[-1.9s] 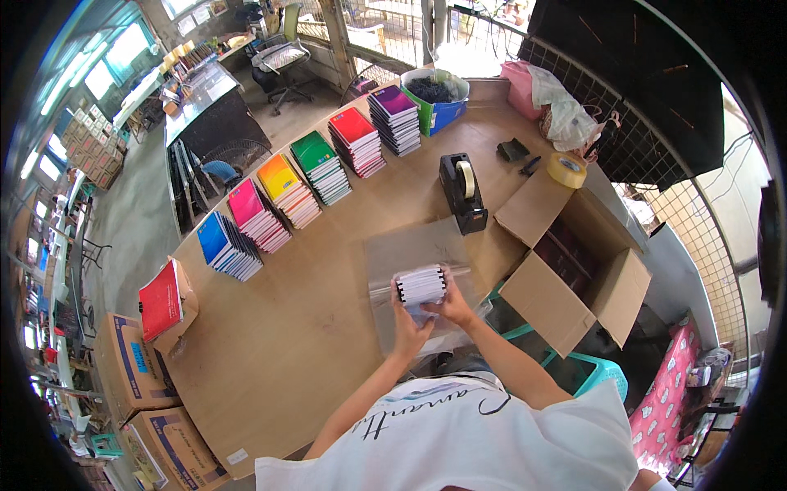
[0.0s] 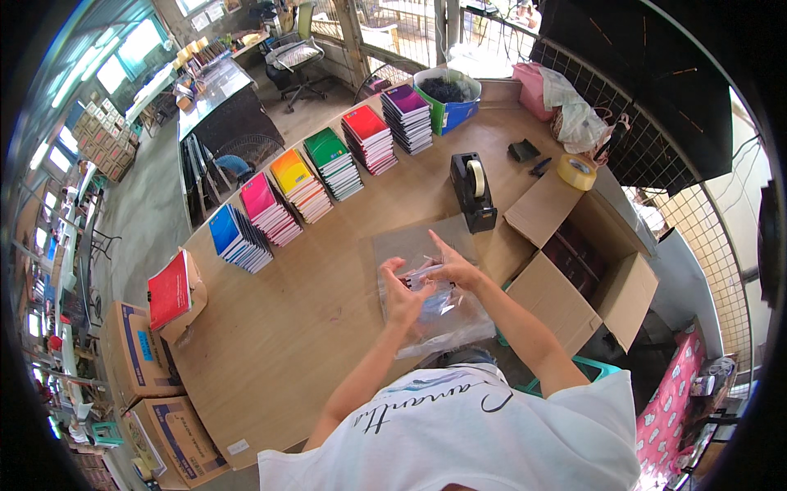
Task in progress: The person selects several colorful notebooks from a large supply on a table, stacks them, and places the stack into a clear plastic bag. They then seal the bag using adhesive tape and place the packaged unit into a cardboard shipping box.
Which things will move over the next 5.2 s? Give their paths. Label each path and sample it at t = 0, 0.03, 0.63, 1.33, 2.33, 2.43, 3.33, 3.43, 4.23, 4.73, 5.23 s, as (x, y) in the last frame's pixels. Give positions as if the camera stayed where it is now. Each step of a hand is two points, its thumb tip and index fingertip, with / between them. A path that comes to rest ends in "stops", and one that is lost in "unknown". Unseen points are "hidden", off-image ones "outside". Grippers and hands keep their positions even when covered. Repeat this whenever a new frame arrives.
left hand: (431, 284)/(414, 265) (430, 281)/(410, 259) (429, 292)/(425, 291) (432, 293)/(426, 294) (430, 314)/(415, 276) (422, 312)/(411, 276) (436, 307)/(404, 265) (422, 305)/(389, 283) (406, 312)/(411, 293) (409, 315)/(437, 297) (436, 308)/(428, 289)
right hand: (425, 277)/(431, 231) (425, 276)/(431, 231) (479, 219)/(481, 222) (475, 233)/(472, 242) (438, 301)/(445, 260) (447, 309)/(446, 266) (447, 308)/(452, 255) (454, 305)/(451, 253) (453, 280)/(451, 275) (446, 280)/(444, 276) (436, 286)/(437, 228)

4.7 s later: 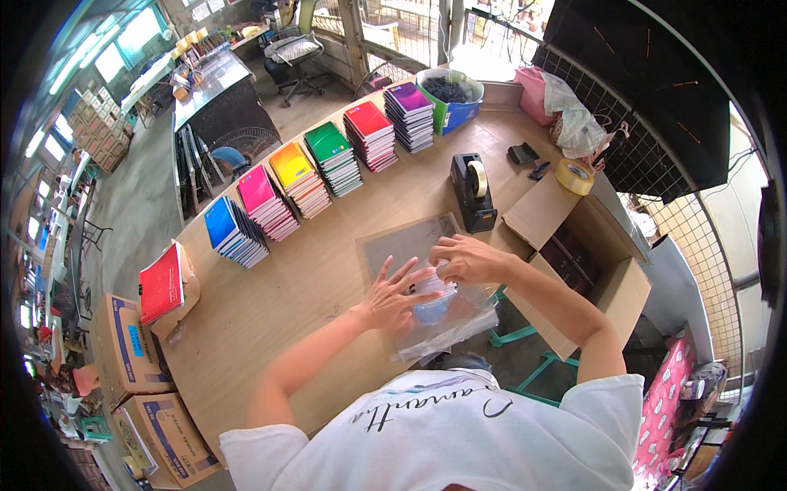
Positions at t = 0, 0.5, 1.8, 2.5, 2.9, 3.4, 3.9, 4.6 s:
bundle of spiral notebooks: (430, 292) (434, 290) (432, 288) (435, 289) (435, 287) (441, 295) (436, 287) (472, 304)
clear plastic wrapper: (430, 292) (434, 290) (433, 289) (438, 289) (437, 287) (443, 295) (437, 287) (473, 305)
left hand: (408, 313)/(437, 296) (437, 307)/(429, 288) (438, 284)/(421, 267) (432, 287)/(429, 284) (433, 287)/(429, 289) (436, 290)/(433, 292) (433, 286)/(412, 256) (422, 333)/(412, 295)
right hand: (448, 280)/(446, 276) (436, 285)/(439, 227) (436, 278)/(430, 270) (491, 235)/(485, 228) (484, 216)/(487, 223) (450, 266)/(453, 283) (445, 299)/(454, 302) (480, 307)/(485, 295)

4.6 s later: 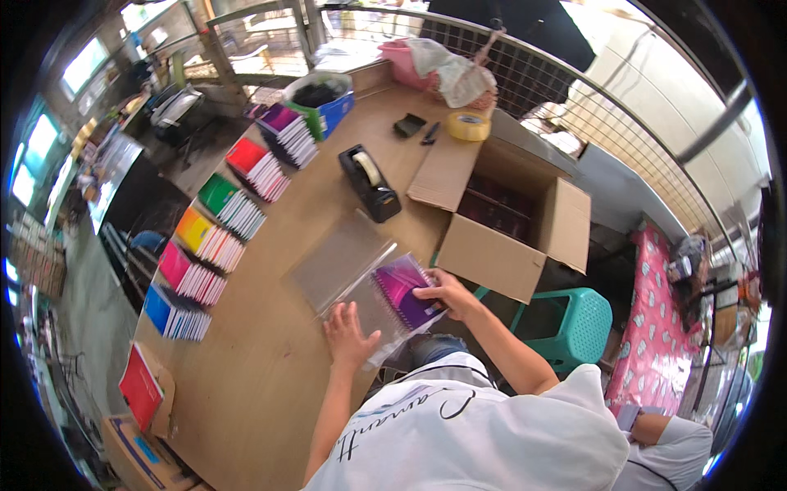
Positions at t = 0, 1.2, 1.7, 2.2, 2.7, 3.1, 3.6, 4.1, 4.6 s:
blue spiral notebook: (157, 309) (157, 309) (157, 309) (152, 311) (206, 312) (250, 293) (242, 285) (257, 273) (265, 268)
pink spiral notebook: (173, 264) (173, 264) (173, 264) (173, 264) (167, 249) (235, 296) (228, 289) hidden hidden
yellow spiral notebook: (193, 228) (193, 228) (193, 228) (193, 228) (193, 228) (193, 228) (192, 225) (244, 283) (252, 277)
left hand: (377, 336)/(351, 304) (404, 341)/(383, 312) (168, 326)/(162, 335) (154, 311)/(151, 317) (205, 316)/(199, 310) (232, 304)/(237, 292) (230, 294)/(226, 287) (240, 288)/(243, 280) (247, 281)/(248, 276)
right hand: (415, 292)/(417, 277) (441, 192)/(435, 182) (205, 296)/(205, 295) (222, 301)/(221, 295) (169, 240)/(161, 225) (213, 294)/(198, 299) (191, 216)/(189, 204) (224, 172)/(228, 157) (251, 188)/(251, 155)

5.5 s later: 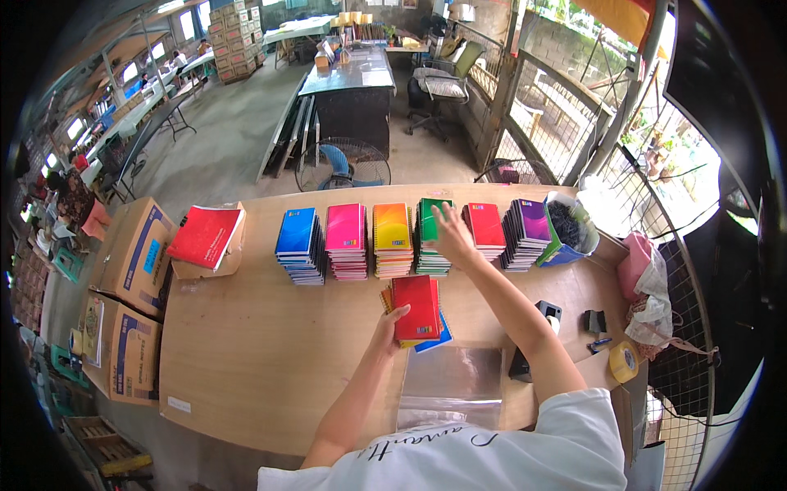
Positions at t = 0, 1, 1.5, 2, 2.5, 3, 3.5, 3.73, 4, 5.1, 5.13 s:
blue spiral notebook: (427, 324) (453, 342) (445, 329) (443, 353) (498, 395) (446, 377) (437, 387) (429, 384) (422, 383) (439, 380) (438, 380)
yellow spiral notebook: (390, 307) (415, 316) (401, 312) (422, 312) hidden hidden hidden hidden hidden hidden hidden
red spiral notebook: (416, 307) (436, 310) (419, 300) (436, 321) hidden hidden hidden hidden hidden hidden hidden
green spiral notebook: (434, 220) (440, 338) (434, 328) (469, 346) hidden hidden hidden hidden hidden hidden hidden
purple spiral notebook: (532, 220) (535, 218) (474, 254) (440, 364) hidden hidden hidden hidden hidden hidden hidden
left hand: (407, 307)/(412, 301) (435, 330)/(441, 324) (425, 317)/(429, 313) (430, 362)/(432, 333) (432, 423)/(440, 387) (444, 394)/(424, 341) (434, 402)/(430, 362) (431, 400)/(420, 353) (415, 382)/(411, 364) (414, 423)/(406, 399) (414, 424)/(406, 399)
right hand: (431, 239)/(436, 204) (528, 222)/(540, 221) (504, 273)/(499, 254) (529, 340)/(498, 342) (504, 400)/(506, 377) (444, 392)/(467, 340) (430, 395)/(455, 361) (424, 389)/(448, 355) (421, 388)/(446, 355) (417, 384)/(430, 361) (417, 384)/(429, 360)

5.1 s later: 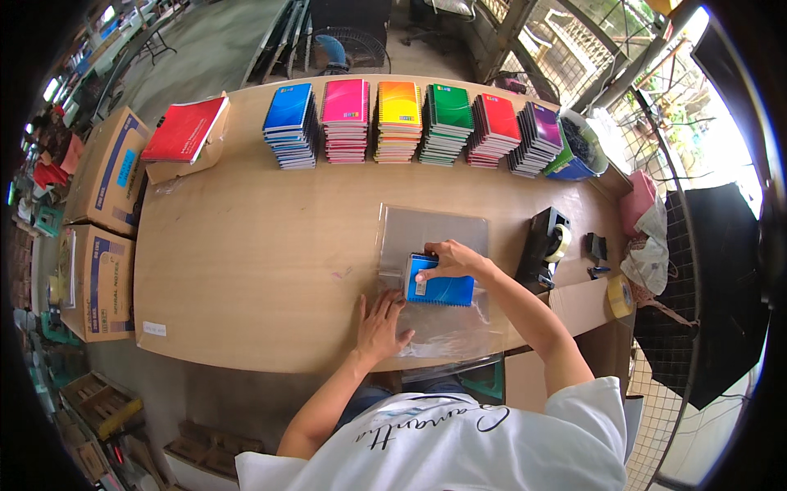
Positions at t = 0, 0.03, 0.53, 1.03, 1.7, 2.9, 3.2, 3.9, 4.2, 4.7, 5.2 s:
open black umbrella: (707, 295) (707, 295) (707, 295) (719, 296) (719, 283) (717, 287) (716, 284) (713, 278) (712, 282) (713, 284) (724, 295)
roll of yellowish packing tape: (621, 296) (621, 296) (621, 296) (621, 296) (610, 295) (624, 294) (615, 294) (612, 284) (608, 283) (608, 281) (621, 297)
left hand: (410, 332)/(403, 302) (410, 333)/(402, 302) (453, 327)/(445, 296) (617, 315)/(631, 300) (599, 309)/(612, 296) (616, 302)/(626, 261) (606, 303)/(610, 271) (581, 295)/(578, 271) (589, 297)/(584, 274) (593, 300)/(589, 273) (597, 334)/(610, 311)
right hand: (418, 283)/(430, 260) (418, 284)/(429, 259) (596, 275)/(613, 258) (694, 314)/(691, 309) (655, 287)/(654, 289) (641, 288)/(642, 289) (641, 289)/(642, 291) (619, 284)/(628, 278) (619, 277)/(627, 277) (618, 275)/(632, 278) (639, 297)/(651, 290)

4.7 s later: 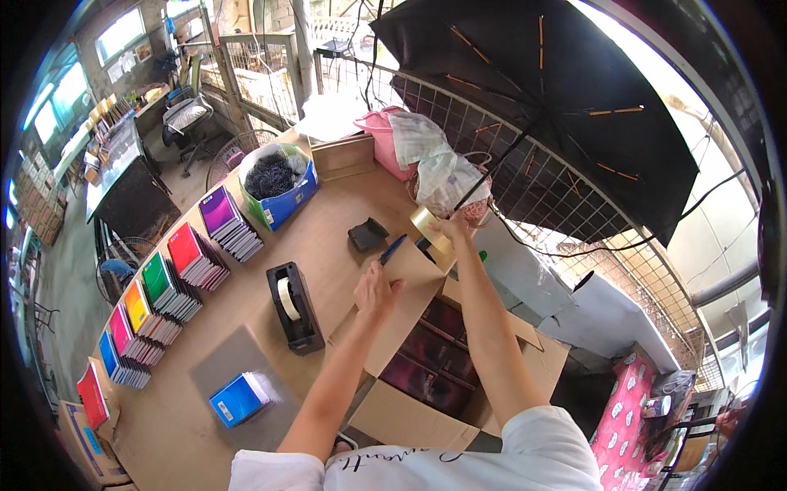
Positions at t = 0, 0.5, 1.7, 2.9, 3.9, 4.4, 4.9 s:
blue spiral notebook: (236, 400) (236, 400) (236, 400) (236, 400) (251, 390) (257, 397) (252, 403)
clear plastic wrapper: (243, 390) (243, 390) (247, 401) (235, 418) (245, 402) stops
open black umbrella: (539, 117) (559, 112) (429, 188) stops
roll of yellowish packing tape: (433, 233) (453, 237) (431, 247) stops
left hand: (403, 285)/(377, 267) (402, 335)/(390, 306) (257, 429)/(247, 417) (252, 430)/(248, 430) (290, 418)/(260, 396) (297, 427)/(268, 405) (296, 430)/(270, 408)
right hand: (426, 226)/(453, 206) (466, 222)/(475, 200) (274, 365)/(284, 373) (284, 415)/(280, 411) (225, 372)/(247, 365) (232, 376)/(254, 371) (237, 356)/(236, 354)

